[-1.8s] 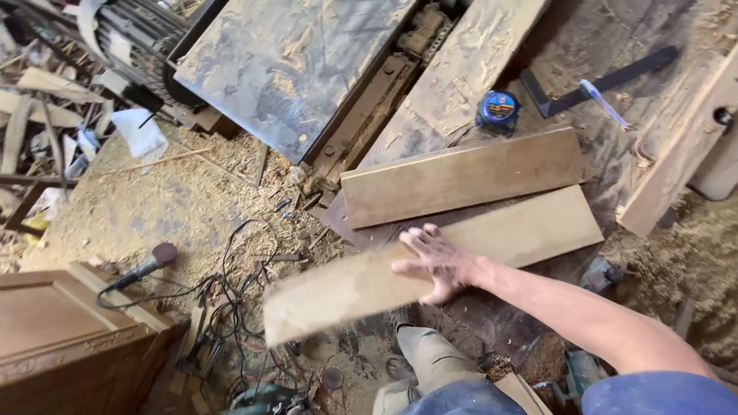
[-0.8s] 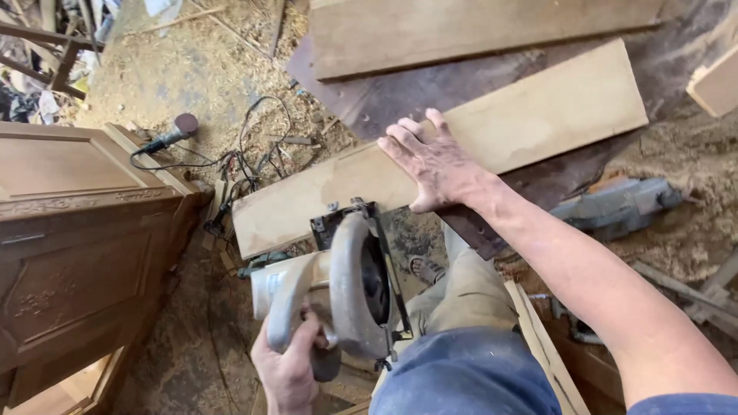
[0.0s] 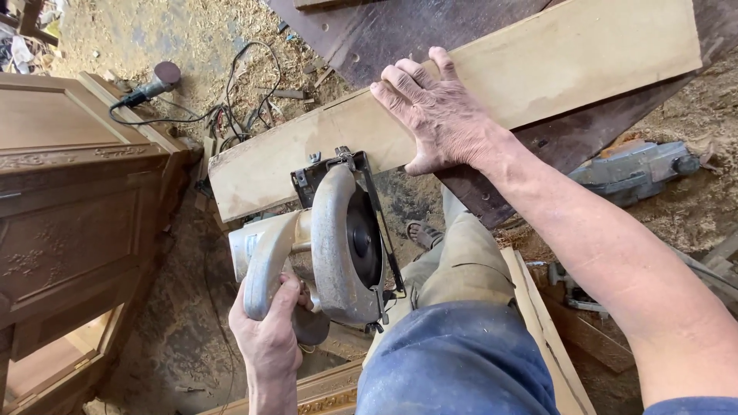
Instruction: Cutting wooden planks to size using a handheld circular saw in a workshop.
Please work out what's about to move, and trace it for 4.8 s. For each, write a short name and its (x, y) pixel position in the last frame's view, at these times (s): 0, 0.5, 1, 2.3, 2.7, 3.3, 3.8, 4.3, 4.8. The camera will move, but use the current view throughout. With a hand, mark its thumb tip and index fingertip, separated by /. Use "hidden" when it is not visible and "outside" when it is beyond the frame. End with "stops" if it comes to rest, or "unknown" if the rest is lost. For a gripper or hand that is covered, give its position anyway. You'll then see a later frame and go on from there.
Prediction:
handheld circular saw: (323, 248) (324, 248) (324, 242) (308, 229) (310, 219) (310, 208) (302, 204) (300, 198) (292, 188)
pale wooden plank: (461, 106) (459, 106) (459, 104) (439, 105) (439, 109) (431, 114) (420, 116) (413, 119) (413, 115)
left hand: (295, 276)/(292, 279) (297, 279)/(292, 280) (297, 272)/(293, 275) (294, 251)/(290, 260) (295, 243)/(290, 251) (302, 236)/(295, 239) (299, 225)/(290, 231) (291, 217)/(281, 223) (285, 206)/(276, 217)
right hand: (403, 172)/(376, 84) (404, 172)/(376, 85) (402, 173)/(377, 87) (413, 169)/(381, 90) (418, 168)/(384, 91) (423, 154)/(385, 92) (419, 156)/(386, 93) stops

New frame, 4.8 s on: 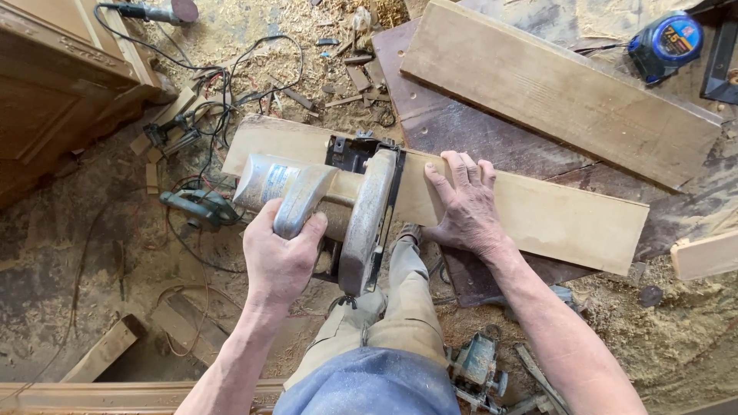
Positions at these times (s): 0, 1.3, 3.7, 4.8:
handheld circular saw: (332, 207) (336, 190) (248, 289) (311, 280)
pale wooden plank: (441, 194) (436, 202) (482, 196) (498, 190)
left hand: (317, 219)/(305, 225) (316, 201)/(304, 204) (210, 309)/(205, 305) (281, 297)/(278, 292)
right hand: (424, 226)/(428, 168) (423, 232)/(419, 179) (395, 239)/(401, 162) (420, 220)/(421, 151)

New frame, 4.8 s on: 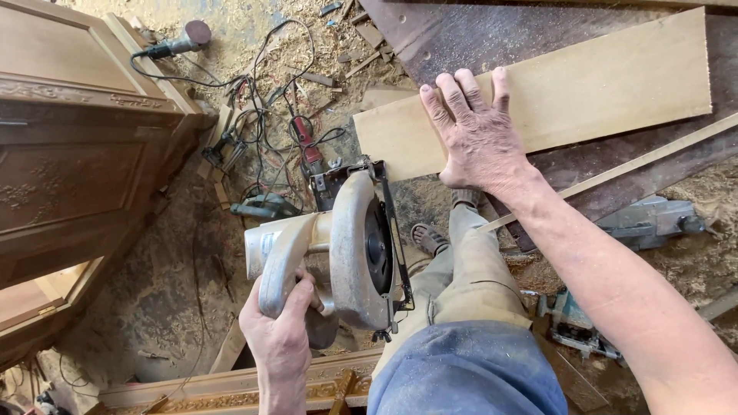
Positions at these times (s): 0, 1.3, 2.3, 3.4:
handheld circular saw: (337, 256) (336, 245) (332, 226) (326, 203)
left hand: (309, 279)/(306, 274) (310, 272)/(306, 277) (304, 252)/(301, 260) (295, 226)/(293, 224)

